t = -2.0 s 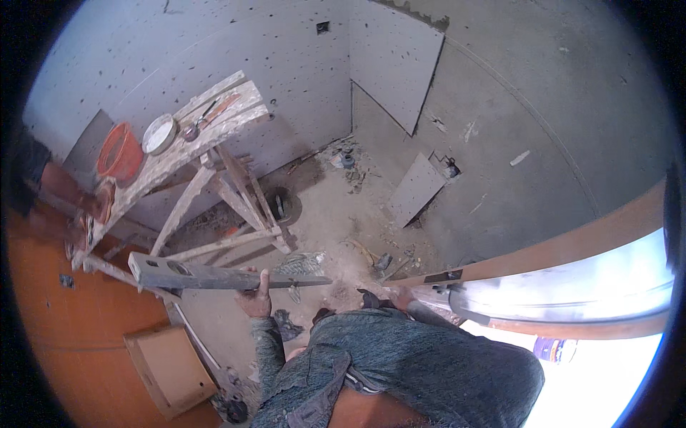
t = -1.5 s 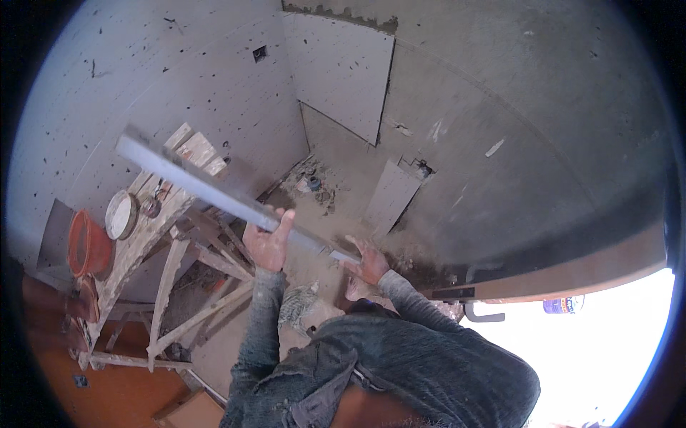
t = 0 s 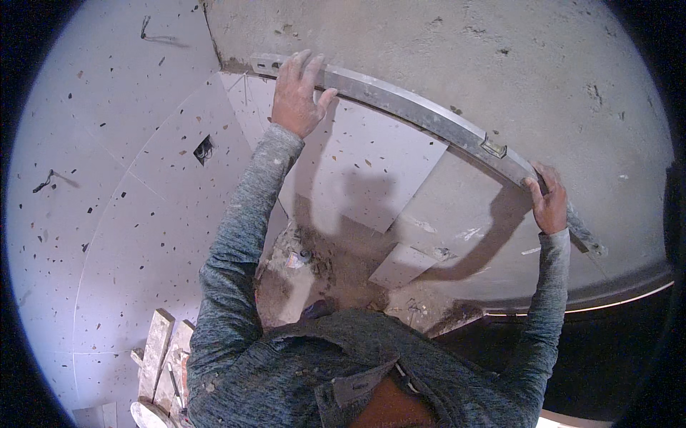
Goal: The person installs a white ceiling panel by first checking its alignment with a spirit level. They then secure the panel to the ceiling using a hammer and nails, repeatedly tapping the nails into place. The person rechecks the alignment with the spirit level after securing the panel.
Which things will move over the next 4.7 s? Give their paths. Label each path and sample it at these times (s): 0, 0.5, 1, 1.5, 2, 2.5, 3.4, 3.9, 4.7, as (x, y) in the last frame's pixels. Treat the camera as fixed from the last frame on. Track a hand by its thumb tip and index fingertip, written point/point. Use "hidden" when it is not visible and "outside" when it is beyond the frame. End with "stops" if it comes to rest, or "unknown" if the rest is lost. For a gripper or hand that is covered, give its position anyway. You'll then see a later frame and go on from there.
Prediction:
long metal spirit level: (434, 119) (453, 134) (460, 139) stops
right hand: (532, 180)/(535, 165) (521, 177)/(528, 163) (515, 178)/(522, 165) (517, 177)/(525, 166) (516, 179)/(527, 165) stops

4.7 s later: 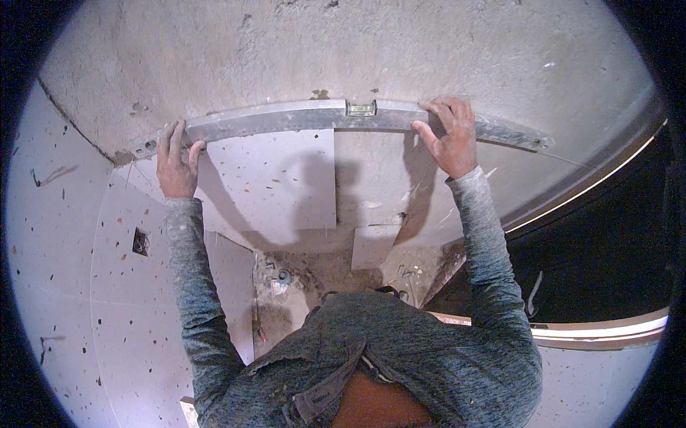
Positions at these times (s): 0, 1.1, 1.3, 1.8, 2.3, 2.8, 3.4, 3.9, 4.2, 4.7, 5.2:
long metal spirit level: (341, 114) (342, 114) (342, 115) (341, 114) (340, 114) (342, 114) (340, 114) (340, 113) (338, 115) (309, 179) (273, 263)
left hand: (200, 141)/(181, 121) (202, 142)/(182, 121) (200, 141)/(182, 121) (200, 142)/(180, 122) (201, 142)/(182, 121) (202, 141)/(182, 121) (202, 142)/(182, 122) (202, 141)/(182, 120) (197, 144)/(179, 128) (165, 197)/(151, 188) (187, 239)/(179, 233)
right hand: (420, 126)/(428, 105) (418, 126)/(426, 104) (419, 126)/(426, 105) (419, 125)/(426, 104) (420, 126)/(425, 102) (421, 126)/(427, 103) (420, 126)/(426, 103) (420, 126)/(424, 100) (421, 126)/(428, 104) (429, 196)/(438, 180) (373, 274)/(375, 258)

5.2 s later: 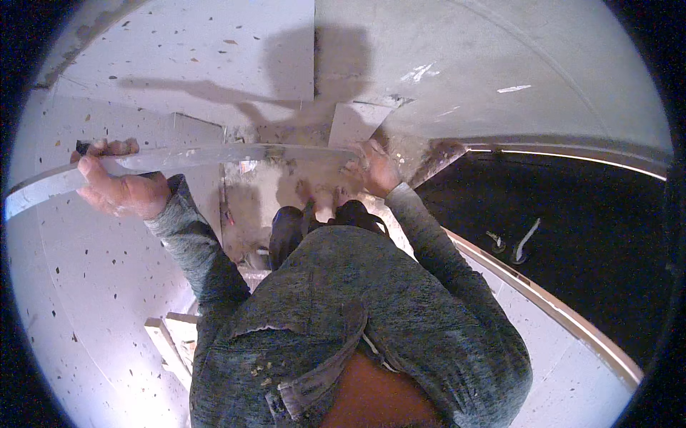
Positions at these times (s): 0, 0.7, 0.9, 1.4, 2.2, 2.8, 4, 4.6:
long metal spirit level: (214, 155) (174, 203) (177, 206) (186, 198) (183, 194) (206, 169) (224, 173) (224, 173)
left hand: (87, 158)/(85, 149) (154, 187)/(141, 208) (154, 193)/(144, 211) (151, 185)/(141, 205) (149, 176)/(135, 197) (169, 134)/(147, 147) (289, 97)/(294, 100) (289, 93)/(295, 97)
right hand: (351, 164)/(355, 144) (391, 178)/(394, 172) (398, 178)/(403, 172) (401, 172)/(409, 171) (397, 174)/(402, 176) (398, 170)/(402, 173) (331, 129)/(337, 120) (325, 121)/(333, 115)

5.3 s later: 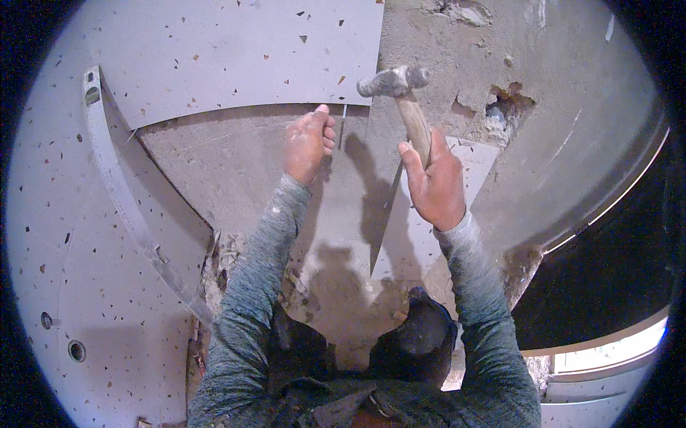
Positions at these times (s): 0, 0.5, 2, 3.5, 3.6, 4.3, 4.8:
wooden-handled hammer: (416, 128) (422, 144) (411, 156) (432, 161) (426, 161) (461, 253) (457, 259)
left hand: (322, 108)/(332, 126) (341, 109)/(341, 126) (347, 110)/(348, 136) (342, 112)/(333, 130) (345, 109)/(332, 128) (328, 120)/(319, 115) (342, 108)/(336, 110)
right hand: (407, 145)/(417, 140) (407, 159)/(416, 159) (398, 168)/(400, 167) (416, 170)/(418, 170) (413, 171)/(416, 170) (450, 261)/(453, 262) unknown

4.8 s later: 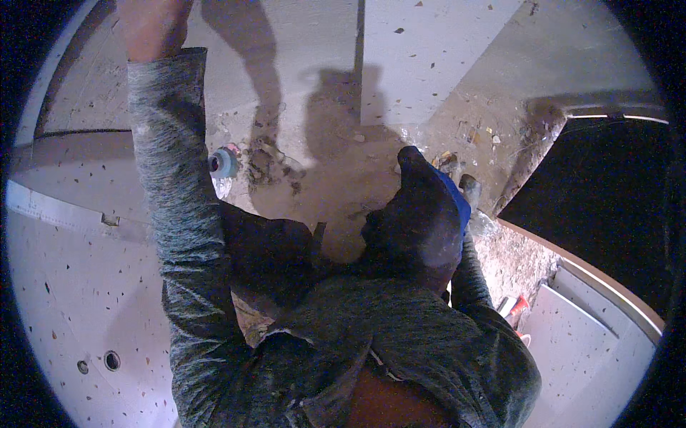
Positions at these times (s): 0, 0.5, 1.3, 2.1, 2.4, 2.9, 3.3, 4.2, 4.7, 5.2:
wooden-handled hammer: (477, 110) (471, 116) outside hidden hidden hidden hidden hidden outside (365, 64)

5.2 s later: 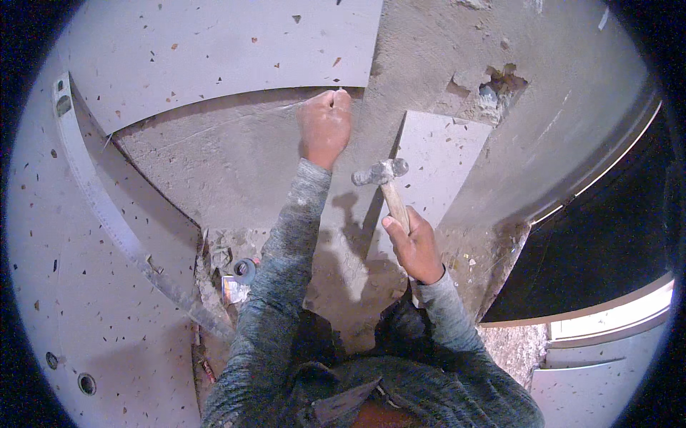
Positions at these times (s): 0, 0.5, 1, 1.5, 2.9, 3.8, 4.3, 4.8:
wooden-handled hammer: (396, 207) (426, 205) (419, 202) (412, 205) (408, 209) (425, 208) (448, 199) (465, 186)
right hand: (387, 221)/(393, 223) (416, 212)/(413, 220) (409, 204)/(406, 213) (403, 210)/(398, 217) (399, 212)/(398, 217) (414, 212)/(409, 212) (438, 200)/(434, 197) (446, 183)/(450, 178)

